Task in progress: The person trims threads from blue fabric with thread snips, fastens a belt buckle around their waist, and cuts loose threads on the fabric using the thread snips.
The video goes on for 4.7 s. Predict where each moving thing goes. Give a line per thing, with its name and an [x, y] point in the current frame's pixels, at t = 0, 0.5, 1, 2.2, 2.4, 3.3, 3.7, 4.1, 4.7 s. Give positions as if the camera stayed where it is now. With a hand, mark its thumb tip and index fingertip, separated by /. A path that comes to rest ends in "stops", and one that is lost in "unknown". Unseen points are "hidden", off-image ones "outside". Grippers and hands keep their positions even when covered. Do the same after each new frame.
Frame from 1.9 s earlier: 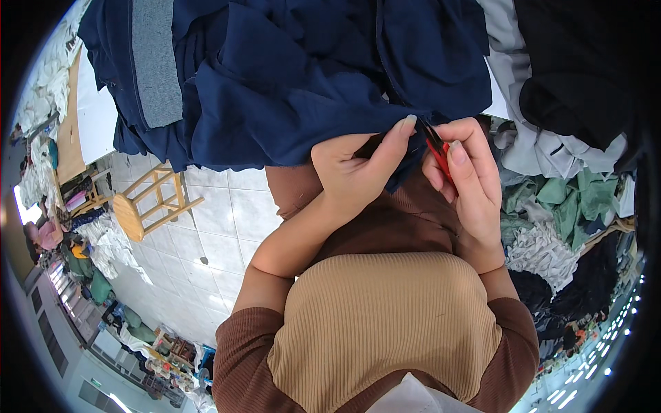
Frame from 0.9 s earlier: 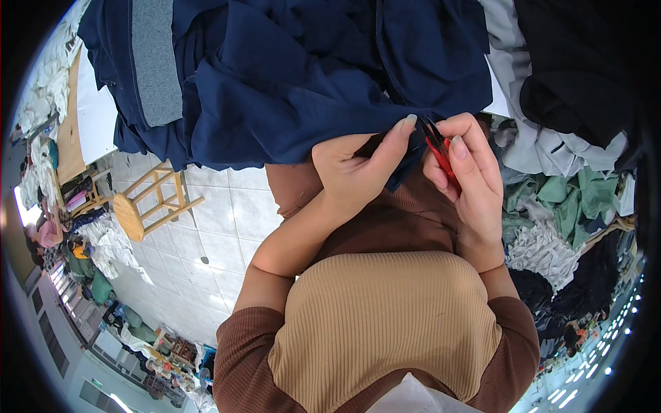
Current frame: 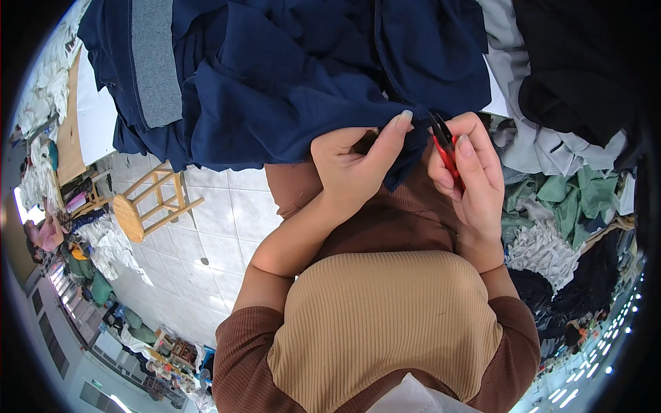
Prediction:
red thread snips: [445, 148] [440, 149] [459, 142] [492, 108] [471, 131] [472, 142] [497, 129] [458, 138] [457, 144]
left hand: [404, 116]/[399, 135] [407, 122]/[397, 141] [406, 124]/[404, 130] [406, 126]/[392, 150] [406, 124]/[397, 146] [411, 121]/[408, 129] [412, 125]/[398, 147] [409, 124]/[394, 150] [407, 122]/[406, 128]
right hand: [463, 137]/[440, 138] [459, 133]/[435, 139] [475, 131]/[454, 122] [476, 110]/[476, 86] [455, 142]/[467, 104] [448, 144]/[463, 110] [463, 112]/[466, 105] [429, 127]/[433, 108] [439, 144]/[445, 117]

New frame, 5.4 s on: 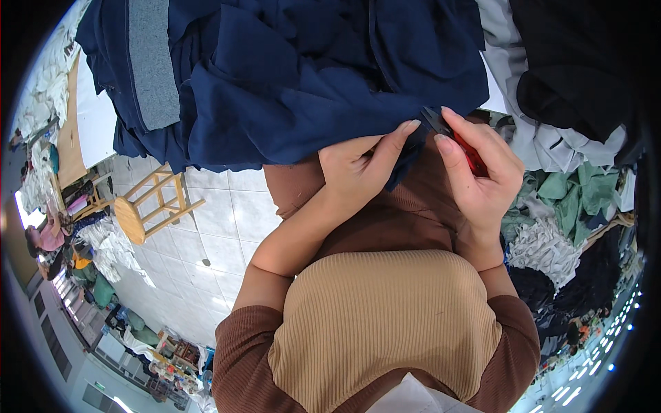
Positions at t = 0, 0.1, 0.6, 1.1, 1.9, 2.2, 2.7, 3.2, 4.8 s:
red thread snips: [461, 145] [460, 145] [461, 144] [494, 113] [481, 72] [541, 106] [530, 130] [453, 123] [459, 155]
navy blue garment: [380, 89] [381, 89] [381, 89] [377, 83] [382, 61] [400, 58] [395, 65] [390, 57] [409, 65]
left hand: [409, 123]/[407, 123] [410, 123]/[406, 125] [412, 122]/[408, 125] [383, 104]/[378, 128] [381, 110]/[372, 74] [419, 152]/[385, 83] [375, 97]/[384, 88] [378, 82]/[396, 80] [435, 150]/[422, 104]
right hand: [443, 139]/[451, 114] [443, 139]/[450, 114] [443, 135]/[448, 112] [487, 120]/[498, 92] [460, 67]/[470, 66] [515, 77]/[530, 86] [521, 99]/[524, 106] [410, 121]/[443, 111] [489, 118]/[474, 100]

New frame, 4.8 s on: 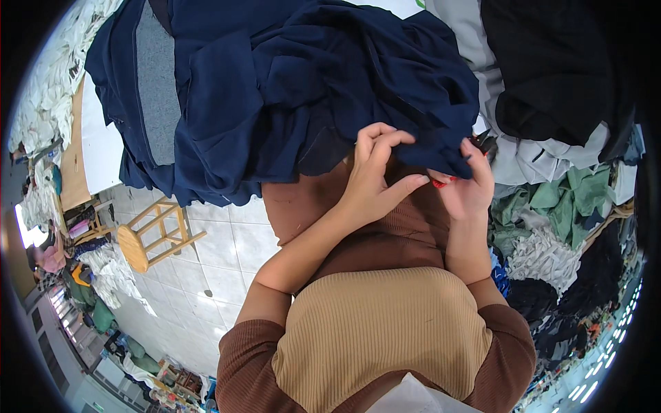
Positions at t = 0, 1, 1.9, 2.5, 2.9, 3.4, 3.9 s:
red thread snips: [442, 182] hidden [491, 164] [505, 177] [541, 222] [481, 177] [467, 151]
navy blue garment: [393, 103] [404, 113] [392, 112] [395, 125] [363, 209] [342, 155] [359, 203]
left hand: [421, 179]/[406, 138] [421, 175]/[423, 165] [410, 144]/[411, 141] [400, 169]/[393, 159] [294, 369]/[290, 330] [420, 202]/[411, 185] [387, 155]/[373, 146]
right hand: [467, 144]/[453, 129] [523, 149]/[510, 133] [512, 134]/[506, 130] [473, 169]/[470, 165] [527, 247]/[512, 238] [450, 165]/[433, 163] [467, 134]/[457, 106]

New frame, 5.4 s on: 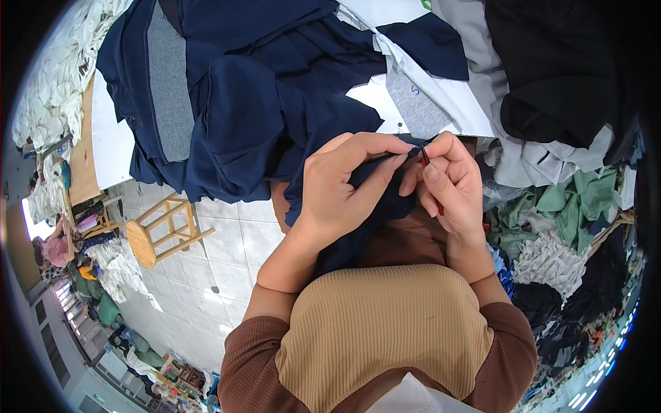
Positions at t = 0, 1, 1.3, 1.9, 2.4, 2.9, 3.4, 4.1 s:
red thread snips: [430, 172] [428, 182] [425, 164] [428, 175] [433, 180] [434, 182] stops
navy blue garment: [367, 191] [369, 204] [371, 200] [369, 197] [367, 198] [365, 205] [369, 207] [371, 208]
left hand: [394, 156]/[399, 146] [390, 161]/[395, 149] [393, 152]/[395, 139] [392, 145]/[397, 135] stops
right hand: [430, 164]/[426, 155] [429, 169]/[419, 157] [430, 159]/[421, 151] [444, 153]/[419, 147] [453, 154]/[423, 139] [454, 154]/[418, 134] [452, 161]/[419, 140] [454, 163]/[422, 140]

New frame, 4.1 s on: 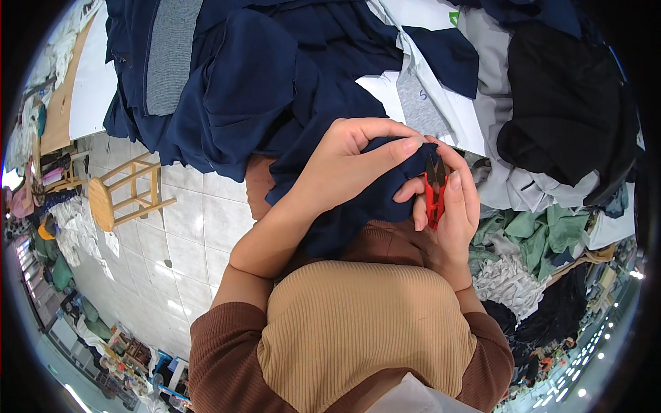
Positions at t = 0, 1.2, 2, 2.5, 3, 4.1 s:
right hand: [461, 171]/[430, 142] [451, 171]/[437, 138] [438, 168]/[434, 141] [446, 167]/[435, 142] [454, 167]/[440, 141] [444, 167]/[433, 147]

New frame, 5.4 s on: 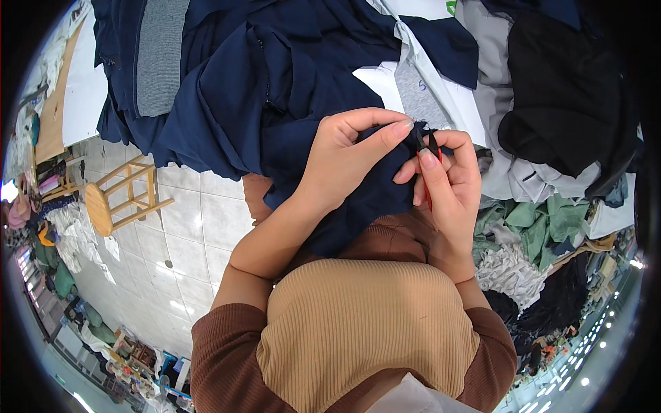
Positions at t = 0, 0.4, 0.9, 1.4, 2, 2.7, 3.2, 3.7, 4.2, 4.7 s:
red thread snips: [430, 158] [431, 156] [428, 169] [432, 169] [440, 179] [432, 172] [428, 157] [449, 167] [478, 152] [503, 150]
navy blue garment: [364, 191] [364, 193] [372, 199] [376, 207] [375, 202] [373, 202] [374, 207] [377, 209] [384, 207] [386, 201]
left hand: [403, 128]/[410, 122] [405, 131]/[412, 124] [406, 135]/[410, 127] [410, 141]/[415, 129] [407, 139]/[409, 130] [406, 138]/[409, 128] [407, 141]/[413, 128] [409, 146]/[412, 136] [410, 152]/[412, 144] [410, 150]/[412, 142]
right hand: [428, 154]/[426, 142] [429, 151]/[427, 139] [433, 160]/[431, 139] [429, 165]/[429, 146] [458, 162]/[434, 157] [443, 156]/[427, 153] [419, 164]/[427, 144] [422, 152]/[430, 137] [455, 134]/[455, 126] [471, 138]/[468, 123]

